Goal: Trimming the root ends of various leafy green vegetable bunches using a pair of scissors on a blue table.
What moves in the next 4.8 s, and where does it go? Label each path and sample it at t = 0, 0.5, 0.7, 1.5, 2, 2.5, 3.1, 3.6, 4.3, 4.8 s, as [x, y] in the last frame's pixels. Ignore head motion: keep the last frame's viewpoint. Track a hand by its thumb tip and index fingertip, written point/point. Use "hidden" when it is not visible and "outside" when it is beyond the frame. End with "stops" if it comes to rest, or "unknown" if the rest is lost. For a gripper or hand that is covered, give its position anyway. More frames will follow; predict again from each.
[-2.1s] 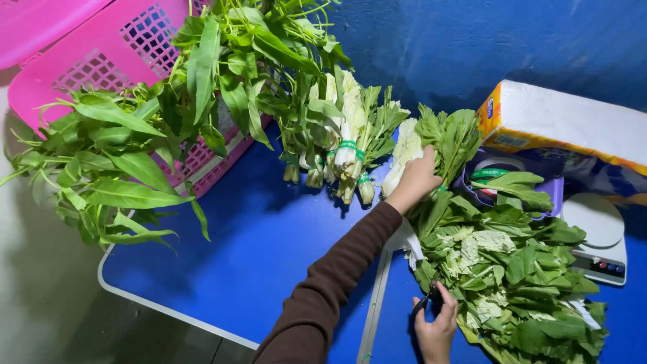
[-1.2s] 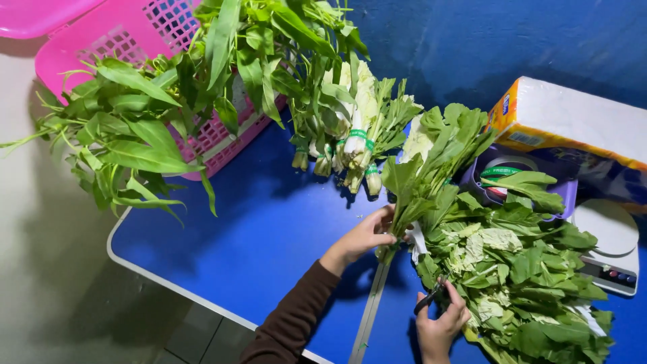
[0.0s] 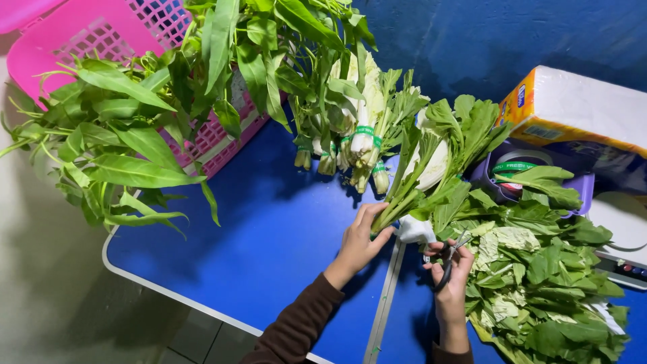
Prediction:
banded bunch of mustard greens: [402, 192] [409, 196] [398, 208] [397, 224] [395, 223] [392, 221] [392, 223] [394, 224] [400, 207] [407, 213]
black-handled scissors: [448, 257] [443, 248] [438, 252] [440, 260] [434, 260] [434, 258] [435, 258] [435, 259] [432, 254] [433, 253]
left hand: [392, 229]/[387, 206] [373, 223]/[380, 210] [365, 219]/[366, 208] [364, 222]/[373, 208] [365, 222]/[372, 207] [366, 222]/[370, 207] [363, 223]/[372, 208] [367, 225]/[372, 208] [395, 239]/[385, 207] [400, 243]/[393, 215]
right hand: [435, 262]/[450, 243] [439, 257]/[443, 239] [445, 263]/[436, 245] [444, 255]/[457, 247] [434, 264]/[443, 244] [433, 263]/[442, 240] [437, 261]/[449, 241] [429, 262]/[444, 246] [431, 262]/[427, 243] [433, 259]/[431, 245]

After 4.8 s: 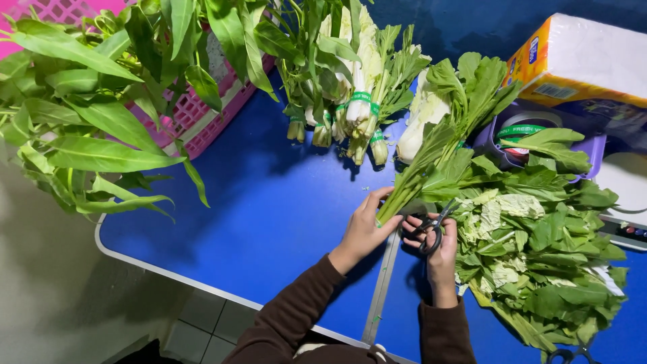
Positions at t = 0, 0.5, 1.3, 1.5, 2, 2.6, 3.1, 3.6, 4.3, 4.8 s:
banded bunch of mustard greens: [406, 184] [402, 182] [393, 194] [388, 191] [384, 189] [379, 179] [391, 182] [377, 180] [374, 183] [381, 181]
black-handled scissors: [434, 224] [436, 225] [436, 223] [434, 224] [430, 224] [428, 224] [428, 224] [427, 224] [421, 230] [417, 229]
left hand: [400, 216]/[392, 187] [398, 212]/[390, 185] [381, 201]/[389, 199] [374, 197]/[393, 197] [371, 193]/[385, 208] [376, 199]/[384, 184] [386, 210]/[381, 181] [377, 199]/[383, 191] [387, 214]/[374, 191] [384, 210]/[376, 193]
right hand: [433, 230]/[432, 216] [435, 231]/[435, 215] [434, 235]/[433, 214] [433, 234]/[433, 214] [429, 235]/[432, 213] [426, 233]/[430, 212] [420, 233]/[429, 213] [419, 233]/[427, 212] [423, 245]/[415, 220] [419, 242]/[411, 219]

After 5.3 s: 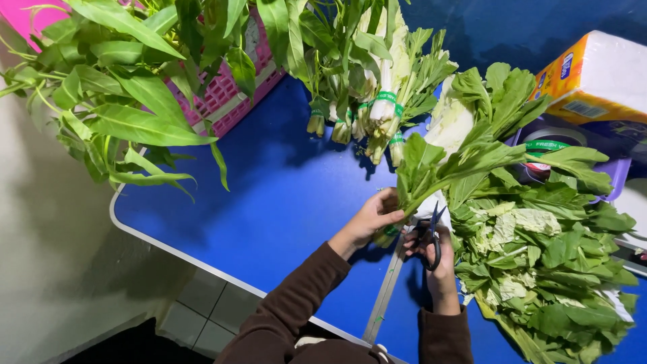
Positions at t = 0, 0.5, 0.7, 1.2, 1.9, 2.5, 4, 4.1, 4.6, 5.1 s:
banded bunch of mustard greens: [425, 184] [436, 187] [437, 192] [432, 196] [433, 190] [425, 199] [421, 191] [421, 192] [421, 186] [412, 174]
black-handled scissors: [432, 232] [432, 231] [431, 231] [430, 231] [441, 232] [442, 233] [454, 233] stops
left hand: [404, 212]/[402, 201] [404, 214]/[405, 201] [410, 217]/[405, 200] [395, 200]/[398, 207] [398, 208]/[398, 195] [394, 210]/[398, 189] [390, 205]/[389, 184] [393, 208]/[390, 186] [395, 212]/[389, 182] [387, 195]/[389, 182]
right hand: [431, 243]/[426, 224] [430, 243]/[425, 224] [430, 243]/[426, 225] [429, 243]/[423, 224] [441, 242]/[439, 223] [440, 241]/[446, 225] [455, 241]/[456, 224] stops

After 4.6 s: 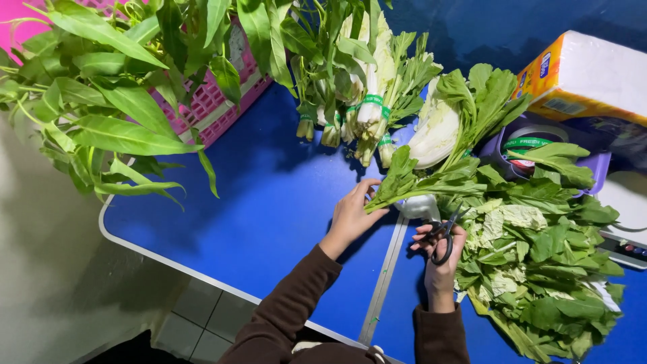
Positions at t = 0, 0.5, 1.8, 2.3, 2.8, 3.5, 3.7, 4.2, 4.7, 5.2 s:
banded bunch of mustard greens: [409, 186] [401, 175] [407, 192] [410, 200] [409, 199] [402, 203] [395, 203] [393, 209] stops
black-handled scissors: [445, 232] [444, 229] [447, 228] [454, 229] [458, 225] [463, 231] [463, 231] [455, 230] [454, 239] [447, 239]
left hand: [386, 213]/[379, 183] [377, 196]/[379, 184] [375, 200]/[384, 190] [379, 204]/[388, 194] [378, 203]/[386, 195] [367, 196]/[382, 190] [358, 193]/[376, 187] [356, 195]/[376, 191] stops
right hand: [446, 238]/[447, 222] [444, 238]/[445, 221] [447, 240]/[447, 221] [456, 234]/[450, 221] [461, 231]/[458, 220] [459, 233]/[463, 218] [460, 236]/[465, 225] [446, 233]/[458, 226] [450, 243]/[451, 225] [444, 242]/[448, 225]

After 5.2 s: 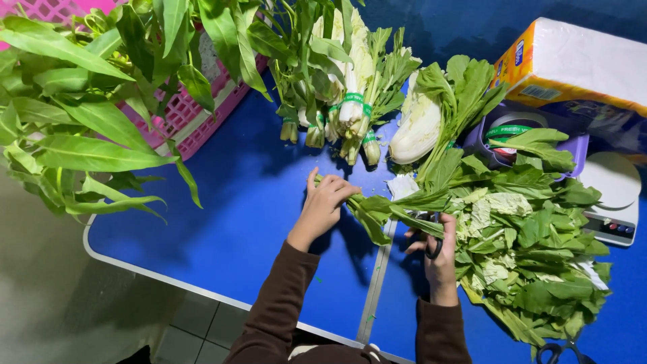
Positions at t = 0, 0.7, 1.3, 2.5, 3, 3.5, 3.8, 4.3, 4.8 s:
banded bunch of mustard greens: [376, 207] [371, 205] [370, 203] [364, 203] [363, 202] [365, 202] [368, 201] [372, 197] [380, 190]
black-handled scissors: [436, 232] [434, 231] [437, 229] [432, 233] [432, 232] [470, 229] [467, 236] [462, 240] [424, 233]
left hand: [342, 196]/[360, 193] [336, 194]/[355, 193] [333, 191]/[349, 192] [323, 188]/[341, 187] [321, 189]/[341, 187] [319, 191]/[341, 187] [323, 193]/[344, 187] [321, 196]/[346, 187] [353, 197]/[357, 189]
right hand: [432, 235]/[436, 217] [429, 235]/[434, 220] [436, 235]/[435, 221] [433, 243]/[429, 222] [431, 241]/[432, 221] [497, 259]/[459, 211] [440, 243]/[467, 218] [439, 243]/[466, 216] [419, 241]/[420, 218]

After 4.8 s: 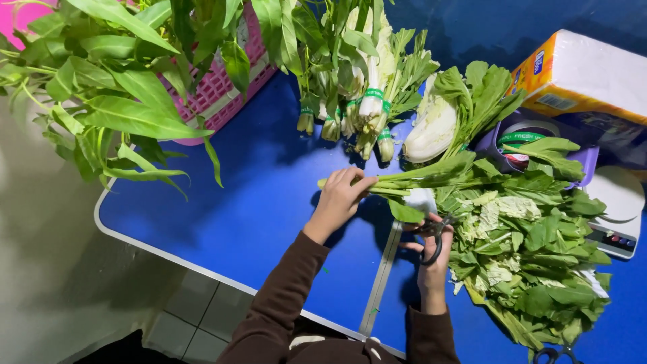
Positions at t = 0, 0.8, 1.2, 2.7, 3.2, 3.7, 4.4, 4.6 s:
banded bunch of mustard greens: [396, 184] [393, 191] [389, 182] [389, 176] [394, 171] [406, 192] [409, 189] [404, 178]
black-handled scissors: [437, 230] [433, 230] [429, 230] [432, 229] [425, 232] [422, 240] [415, 245] [409, 234]
left hand: [369, 190]/[375, 182] [360, 186]/[371, 186] [361, 183]/[368, 185] [373, 189]/[381, 179] [384, 208]/[382, 174] [373, 194]/[383, 182] stops
right hand: [432, 236]/[432, 216] [426, 231]/[428, 225] [422, 232]/[430, 221] [419, 231]/[435, 216] [409, 232]/[440, 218] [414, 241]/[433, 229] [410, 241]/[422, 230] [399, 240]/[420, 221]

